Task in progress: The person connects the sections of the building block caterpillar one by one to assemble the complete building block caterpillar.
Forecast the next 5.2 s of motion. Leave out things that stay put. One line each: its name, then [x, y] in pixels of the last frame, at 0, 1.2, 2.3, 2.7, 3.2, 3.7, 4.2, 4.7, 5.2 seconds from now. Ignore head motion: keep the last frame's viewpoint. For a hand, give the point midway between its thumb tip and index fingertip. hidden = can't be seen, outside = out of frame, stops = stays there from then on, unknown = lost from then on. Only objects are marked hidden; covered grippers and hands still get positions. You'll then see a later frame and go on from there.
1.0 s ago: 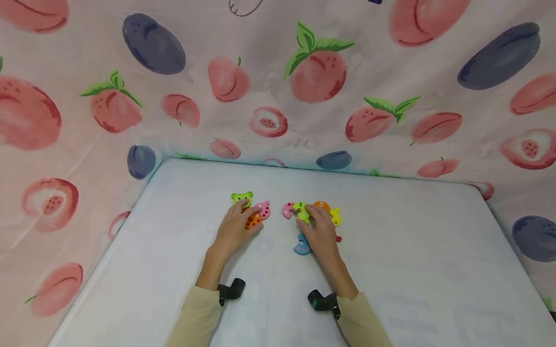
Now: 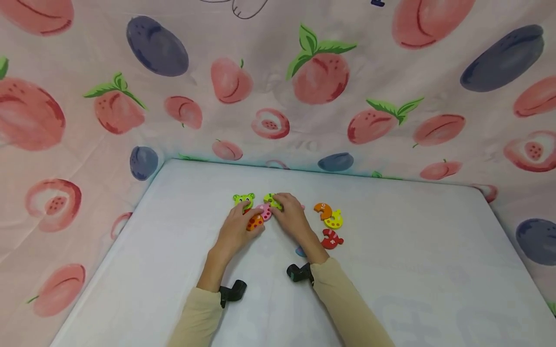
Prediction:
right hand: [273, 201] [270, 202] [281, 198] [295, 203] [318, 205] [331, 222] [319, 235] [306, 254] [301, 257]

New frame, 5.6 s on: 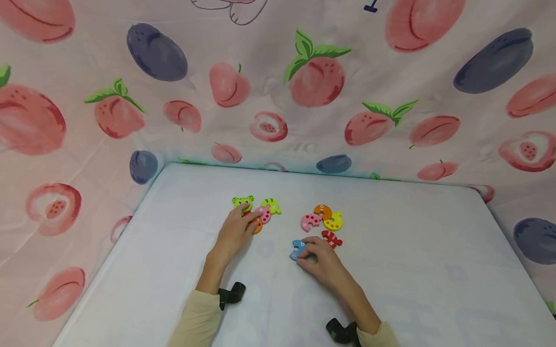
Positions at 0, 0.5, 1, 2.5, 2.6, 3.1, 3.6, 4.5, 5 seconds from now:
blue caterpillar block: [299, 251] [298, 250] [299, 250] [294, 251] [296, 246] [284, 217] [281, 212] stops
right hand: [299, 261] [299, 260] [300, 260] [291, 249] [291, 245] [282, 215] stops

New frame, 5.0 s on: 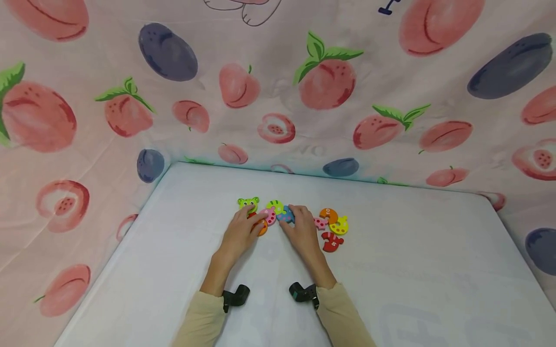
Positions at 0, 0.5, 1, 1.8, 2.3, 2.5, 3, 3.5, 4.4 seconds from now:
left hand: [267, 220] [267, 220] [267, 220] [267, 220] [267, 219] [268, 218] [287, 222] stops
right hand: [285, 213] [285, 215] [285, 214] [299, 213] [338, 217] [338, 220] [341, 221] stops

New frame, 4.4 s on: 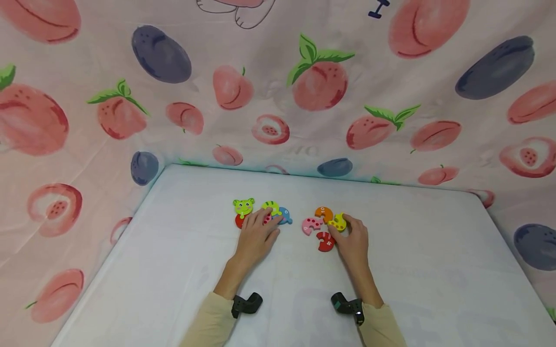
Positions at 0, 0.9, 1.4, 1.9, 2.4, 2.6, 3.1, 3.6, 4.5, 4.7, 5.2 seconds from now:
yellow caterpillar block: [338, 223] [331, 218] [293, 232] stops
right hand: [338, 220] [330, 217] [290, 233] [288, 230] [288, 229] [288, 231] [288, 232] [292, 230] [332, 221] [339, 220] [327, 226]

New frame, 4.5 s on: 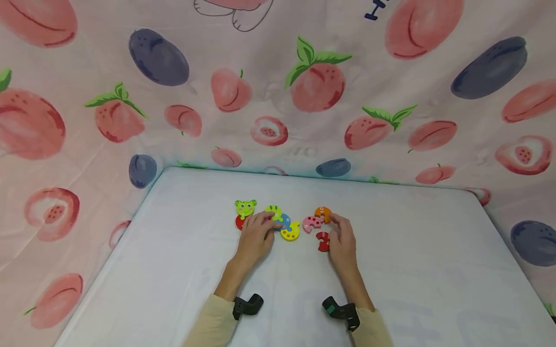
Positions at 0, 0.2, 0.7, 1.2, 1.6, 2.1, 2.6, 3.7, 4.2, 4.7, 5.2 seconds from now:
partly assembled block caterpillar with green head: [250, 218] [250, 218] [250, 218] [249, 222] [249, 222] [249, 227] [256, 225] [260, 228] stops
lime green caterpillar block: [274, 211] [274, 211] [274, 211] [271, 212] [272, 213] [273, 218] [280, 218] stops
blue caterpillar block: [285, 222] [285, 222] [285, 222] [283, 222] [284, 223] [284, 225] [291, 227] stops
yellow caterpillar block: [291, 231] [291, 231] [291, 231] [290, 231] [291, 230] [292, 235] [299, 238] [304, 242] stops
red caterpillar block: [324, 242] [324, 242] [324, 242] [324, 242] [324, 242] [324, 242] [326, 238] [327, 233] [315, 234] stops
left hand: [280, 227] [279, 227] [285, 229] [289, 229] [290, 229] [291, 235] [297, 237] [298, 237] unknown
right hand: [331, 222] [338, 220] [326, 226] [313, 236] [311, 235] [312, 233] [315, 229] [318, 228] [306, 232] stops

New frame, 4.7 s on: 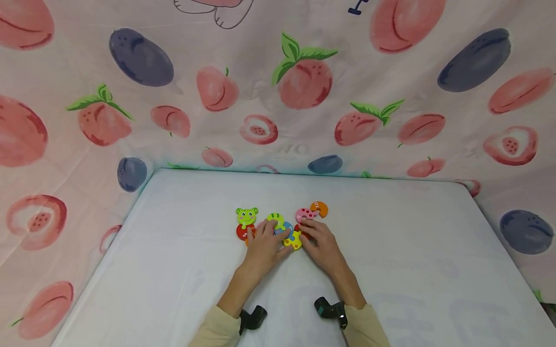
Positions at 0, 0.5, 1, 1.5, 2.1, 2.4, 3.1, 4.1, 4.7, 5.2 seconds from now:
pink spotted caterpillar block: [305, 214] [305, 214] [305, 214] [305, 214] [305, 214] [305, 214] [304, 213] [304, 212] [314, 214] [317, 215]
orange caterpillar tail block: [319, 209] [319, 209] [319, 209] [319, 209] [319, 209] [319, 209] [319, 209] [319, 209] [332, 208] [334, 208]
right hand: [300, 231] [302, 231] [303, 228] [306, 225] [311, 222] [312, 222] [310, 220] [308, 214] [315, 217] [317, 216]

